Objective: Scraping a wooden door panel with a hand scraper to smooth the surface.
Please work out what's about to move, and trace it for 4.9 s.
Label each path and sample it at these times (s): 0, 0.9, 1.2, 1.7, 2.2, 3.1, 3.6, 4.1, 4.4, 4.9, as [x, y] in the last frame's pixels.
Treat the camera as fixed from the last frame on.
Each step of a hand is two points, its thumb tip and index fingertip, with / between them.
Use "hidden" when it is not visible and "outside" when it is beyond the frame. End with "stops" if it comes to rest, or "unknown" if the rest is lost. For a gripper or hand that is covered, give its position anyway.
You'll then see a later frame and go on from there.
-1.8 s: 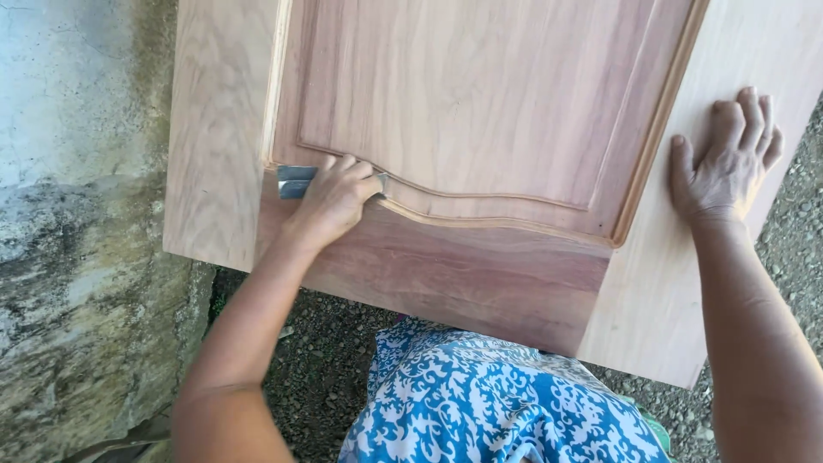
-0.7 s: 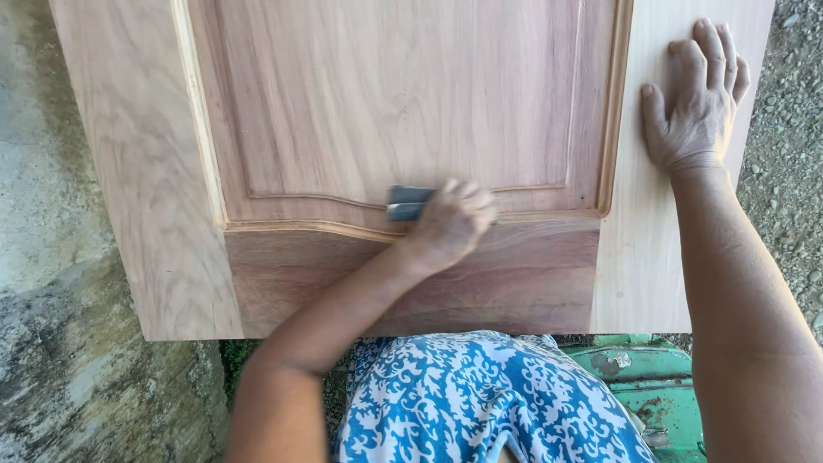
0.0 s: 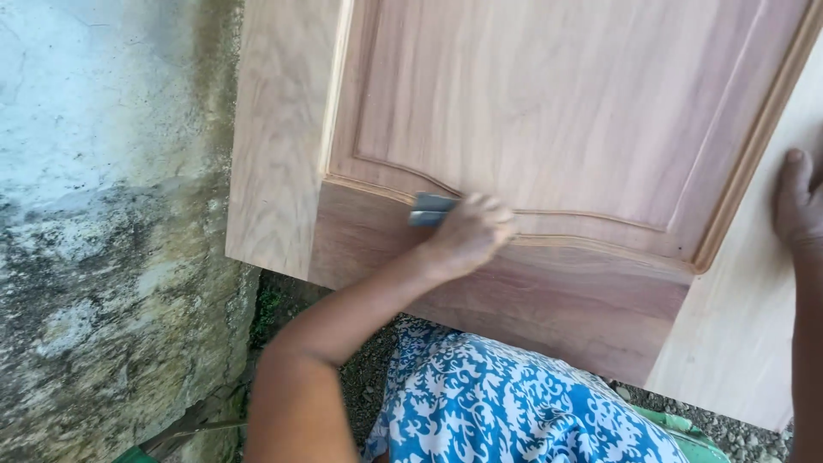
dark gray sandpaper-like scraper: [438, 210] [270, 179] [311, 183] [303, 163] [331, 165] [405, 158] [437, 162] [465, 161] [445, 169] [468, 179]
left hand: [503, 225]/[504, 230] [339, 186]/[337, 176] [366, 187]/[366, 182] [364, 186]/[367, 186] [392, 185]/[398, 189] [449, 196]/[442, 203] [476, 201]/[469, 205] [497, 211]/[494, 214] [496, 208]/[493, 213] [519, 209]/[512, 216]
right hand: [792, 151]/[796, 142] [810, 152]/[780, 152] [815, 157]/[780, 155] [810, 156]/[788, 157] [822, 161]/[794, 160] outside outside stops

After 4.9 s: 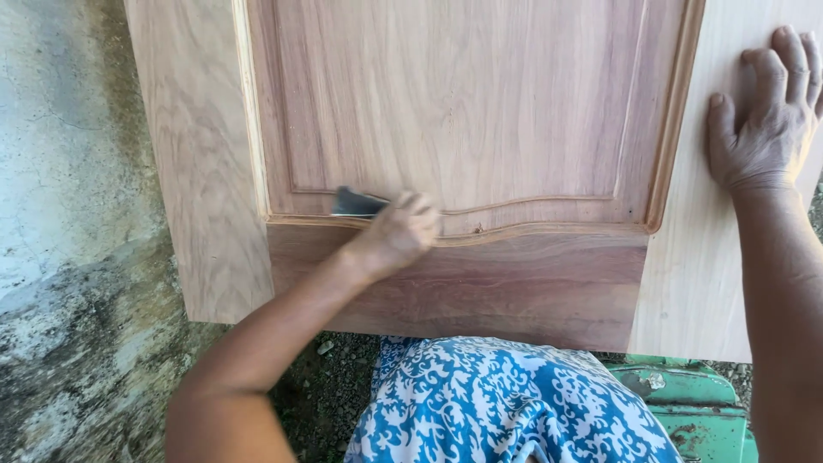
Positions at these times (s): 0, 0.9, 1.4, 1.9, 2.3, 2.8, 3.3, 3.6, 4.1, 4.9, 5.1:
dark gray sandpaper-like scraper: [366, 206] [219, 204] [402, 181] [472, 154] [405, 184] [367, 171] [447, 147] [465, 147] [436, 139] [472, 145] [462, 142]
left hand: [425, 224]/[419, 233] [283, 208]/[291, 204] [462, 181]/[458, 182] [523, 167]/[522, 169] [469, 163]/[472, 156] [432, 162]/[438, 162] [510, 165]/[501, 173] [525, 169]/[519, 176] [499, 157]/[499, 157] [534, 155]/[531, 153] [531, 152]/[528, 153]
right hand: [738, 110]/[754, 77] [683, 84]/[687, 59] [667, 52]/[691, 26] [643, 44]/[674, 2] [626, 50]/[655, 4] [612, 52]/[642, 13] [616, 55]/[645, 10] [619, 59]/[648, 13] [621, 51]/[650, 5] [613, 47]/[639, 2] [614, 46]/[641, 1]

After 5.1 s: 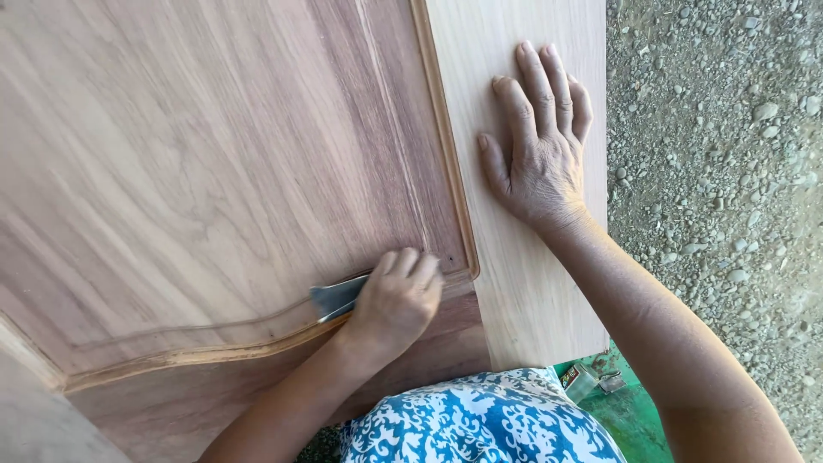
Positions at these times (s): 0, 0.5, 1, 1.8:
dark gray sandpaper-like scraper: [346, 295] [386, 304] [399, 309] [387, 347]
left hand: [434, 278]/[431, 279] [471, 279]/[465, 285] [475, 314]/[469, 323] [461, 304]/[470, 307]
right hand: [488, 135]/[503, 79] [494, 141]/[511, 86] [500, 152]/[517, 96] [508, 171]/[528, 116]

